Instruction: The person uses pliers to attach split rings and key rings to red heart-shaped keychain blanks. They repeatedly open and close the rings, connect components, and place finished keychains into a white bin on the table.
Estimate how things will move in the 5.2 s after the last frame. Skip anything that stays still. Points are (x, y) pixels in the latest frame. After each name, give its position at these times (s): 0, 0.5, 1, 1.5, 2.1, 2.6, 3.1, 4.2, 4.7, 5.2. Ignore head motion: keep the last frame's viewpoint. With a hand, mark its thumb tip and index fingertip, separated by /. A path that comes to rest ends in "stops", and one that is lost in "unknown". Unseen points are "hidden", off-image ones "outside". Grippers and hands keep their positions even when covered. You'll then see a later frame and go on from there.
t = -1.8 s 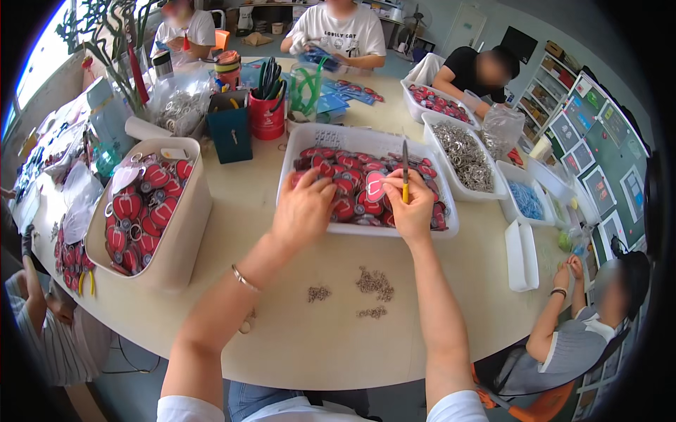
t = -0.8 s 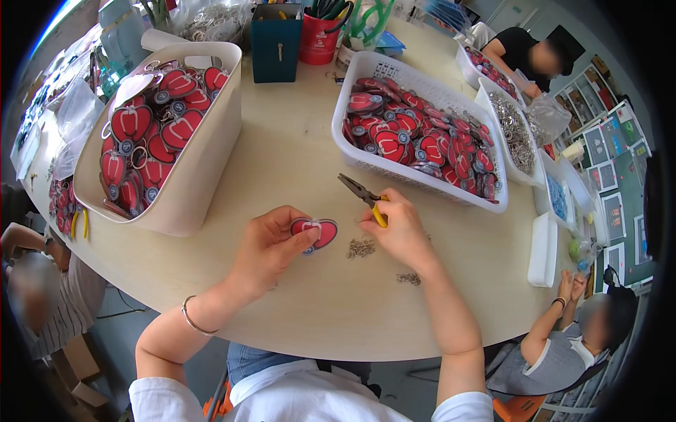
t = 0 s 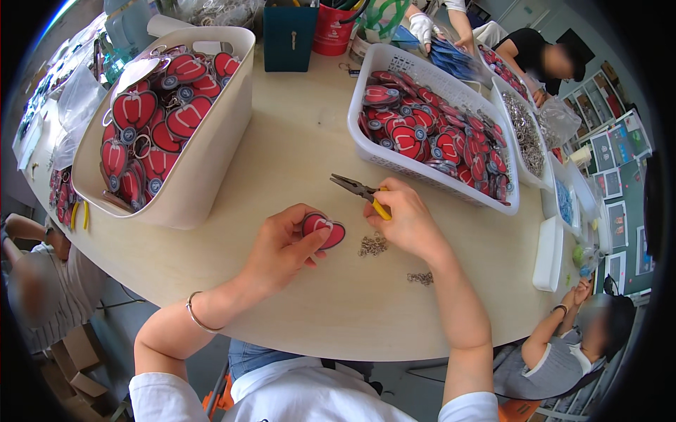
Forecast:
yellow-handled pliers: (368, 194) (380, 204) (365, 232) (382, 214) (355, 245) (373, 227) (288, 230) (404, 189) (395, 188) (399, 191)
red heart keychain blank: (323, 231) (332, 244) (324, 245) (330, 251) (336, 266) (319, 251) (243, 203) (337, 270) stops
metal key ring with chain: hidden hidden hidden hidden hidden hidden (288, 259) (366, 245) (357, 246) (367, 249)
small metal jump ring: hidden (357, 245) (342, 249) (350, 249) (339, 244) (330, 240) (258, 185) (345, 260) stops
left hand: (329, 230)/(327, 227) (337, 241)/(336, 241) (335, 243)/(336, 245) (338, 259)/(337, 248) (322, 260)/(330, 249) (315, 249)/(321, 237) (249, 198)/(245, 184) (326, 266)/(332, 257) (323, 273)/(331, 254) (324, 266)/(330, 254)
right hand: (372, 220)/(374, 214) (355, 247)/(364, 240) (346, 251)/(366, 245) (355, 249)/(364, 245) (354, 258)/(361, 250) (339, 246)/(342, 239) (294, 264)/(298, 247) (364, 240)/(375, 248) (358, 241)/(367, 250) (360, 247)/(369, 251)

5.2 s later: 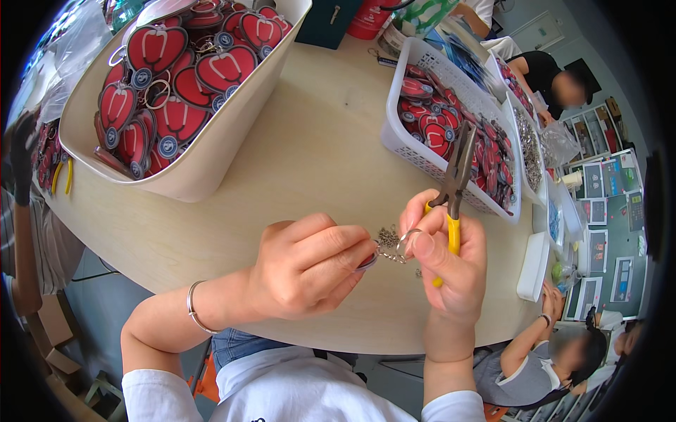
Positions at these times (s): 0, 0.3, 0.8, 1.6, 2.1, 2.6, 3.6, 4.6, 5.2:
yellow-handled pliers: (454, 190) (431, 246) (404, 285) (399, 299) (402, 303) (460, 208) (461, 201) (431, 219) (426, 246)
red heart keychain blank: (367, 261) (361, 259) (343, 267) (337, 274) (339, 274) (338, 241) (201, 9) stops
red heart keychain blank: hidden hidden hidden hidden hidden hidden (400, 198) (368, 259) (372, 287)
metal key ring with chain: (409, 244) (388, 263) (355, 292) (354, 312) (353, 313) (354, 271) hidden hidden hidden
small metal jump ring: (378, 250) (374, 249) (364, 275) (361, 296) (362, 300) (368, 248) hidden hidden hidden
small metal jump ring: hidden hidden hidden hidden hidden hidden hidden (387, 243) (378, 267)
left hand: (351, 257)/(367, 245) (335, 257)/(358, 244) (328, 272)/(350, 258) (325, 278)/(351, 281) (332, 277)/(354, 284) (325, 239)/(352, 247) (408, 201)/(406, 201) (384, 258)/(380, 250) (392, 288)/(392, 254)
right hand: (412, 242)/(412, 246) (389, 288)/(415, 277) (390, 308)/(417, 292) (395, 298)/(400, 279) (400, 307)/(410, 298) (425, 228)/(446, 219) (420, 211)/(420, 212) (385, 245)/(389, 239) (377, 265)/(387, 252)

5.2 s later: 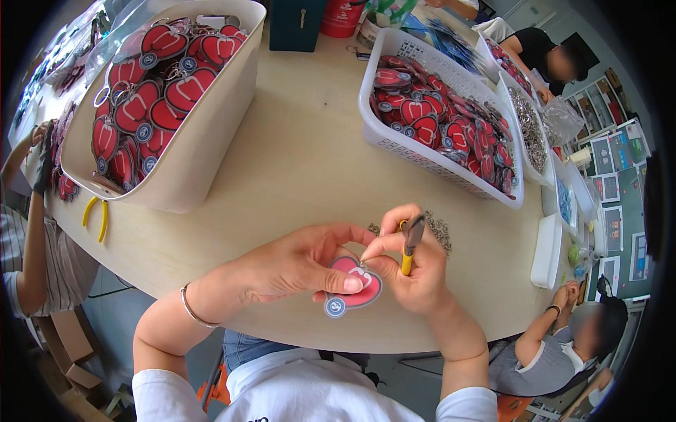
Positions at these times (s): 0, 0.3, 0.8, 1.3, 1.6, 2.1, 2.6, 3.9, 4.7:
yellow-handled pliers: (411, 238) (416, 254) (409, 312) (394, 342) (395, 340) (426, 270) (417, 275) (297, 237) (356, 219)
red heart keychain blank: (354, 284) (354, 288) (356, 283) (352, 280) (352, 284) (350, 280) (352, 266) (232, 185) (296, 204)
metal key ring with chain: (279, 265) (279, 265) (279, 265) (279, 265) (279, 265) (279, 265) (279, 265) (279, 265) (336, 239)
small metal jump ring: (361, 263) (364, 269) (368, 269) (368, 280) (369, 283) (366, 276) (365, 267) (245, 168) (314, 190)
left hand: (369, 284)/(377, 249) (365, 289)/(382, 256) (365, 276)/(376, 257) (363, 286)/(361, 277) (363, 295)/(359, 284) (354, 282)/(355, 273) (338, 269)/(353, 258) (235, 176)/(228, 166) (295, 202)/(301, 193)
right hand: (360, 261)/(369, 247) (363, 265)/(374, 252) (372, 268)/(375, 267) (379, 273)/(376, 282) (381, 272)/(378, 282) (368, 278)/(383, 267) (368, 269)/(375, 263) (289, 274)/(299, 259) (343, 256)/(352, 239)

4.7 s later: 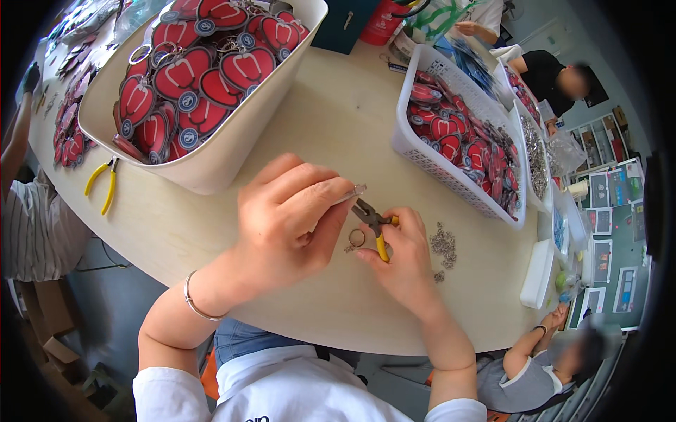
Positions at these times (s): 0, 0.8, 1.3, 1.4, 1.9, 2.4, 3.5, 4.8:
yellow-handled pliers: (376, 222) (418, 213) (471, 202) (475, 200) (476, 195) (481, 228) (407, 289) (394, 289)
red heart keychain blank: (340, 199) (365, 220) (374, 227) (375, 228) (375, 229) (376, 230) (364, 248) (361, 250)
metal key ring with chain: (357, 238) (400, 240) (416, 235) (417, 234) (415, 231) (397, 252) hidden hidden
small metal jump ring: (359, 189) (373, 216) (383, 234) (383, 235) (384, 236) (381, 243) (371, 270) (361, 271)
left hand: (336, 198)/(349, 189) (352, 221)/(365, 214) (353, 238)/(369, 230) (354, 239)/(370, 230) (356, 240)/(371, 232) (348, 243)/(371, 234) (330, 261)/(367, 249) (334, 263)/(362, 251)
right hand: (358, 256)/(370, 240) (398, 241)/(413, 235) (418, 238)/(431, 233) (417, 237)/(432, 231) (417, 236)/(432, 227) (417, 266)/(435, 251) (386, 301)/(413, 297) (375, 299)/(398, 296)

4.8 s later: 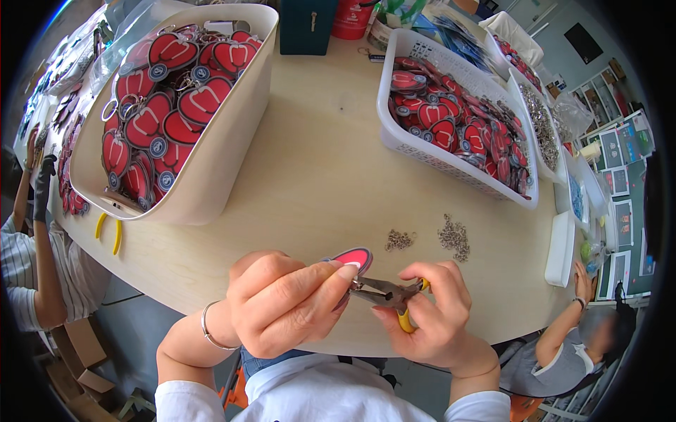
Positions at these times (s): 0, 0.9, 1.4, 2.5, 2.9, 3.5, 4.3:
yellow-handled pliers: (397, 296) (400, 306) (401, 300) (494, 126) (519, 130) (561, 223) (531, 223)
red heart keychain blank: hidden hidden hidden hidden (503, 133) (538, 206) (517, 216)
left hand: (325, 280)/(346, 269) (332, 281)/(349, 281) (323, 281)/(350, 275) (286, 139)/(297, 90) (362, 192)/(363, 171) (485, 168)/(507, 143) (504, 122)/(532, 118)
right hand: (378, 308)/(402, 303) (391, 311)/(407, 306) (388, 307)/(409, 306) (471, 141)/(480, 143) (493, 130)/(496, 125) (552, 205)/(548, 203) (523, 213)/(520, 215)

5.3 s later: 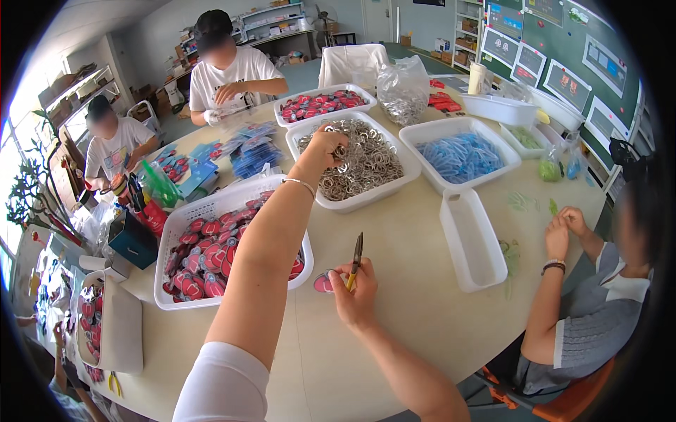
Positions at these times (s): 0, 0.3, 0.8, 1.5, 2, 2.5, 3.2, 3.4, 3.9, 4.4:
yellow-handled pliers: (355, 266) (356, 266) (370, 259) (394, 259) (301, 325) (244, 344) (238, 346) (240, 347) (234, 353) (215, 362)
red heart keychain blank: (327, 283) (329, 282) (341, 281) (359, 274) (277, 335) (230, 360) (226, 366) (227, 366) (223, 371) (204, 378)
bunch of metal key rings: (339, 151) (338, 144) (212, 213) (151, 344) (147, 352) (131, 356) (123, 357) (116, 356) stops
left hand: (347, 143)/(336, 125) (347, 134)/(341, 126) (218, 217)/(228, 179) (178, 351)/(170, 325) (196, 369)/(182, 335) (176, 354)/(172, 347) (176, 348)/(167, 342) (176, 349)/(167, 339) (161, 377)/(154, 373) (204, 386)/(218, 399)
right hand: (330, 273)/(335, 274) (331, 273)/(339, 271) (347, 268)/(352, 267) (370, 265)/(371, 265) (280, 328)/(284, 325) (230, 354)/(235, 350) (226, 359)/(231, 355) (227, 360)/(232, 357) (222, 365)/(228, 361) (205, 376)/(207, 370)

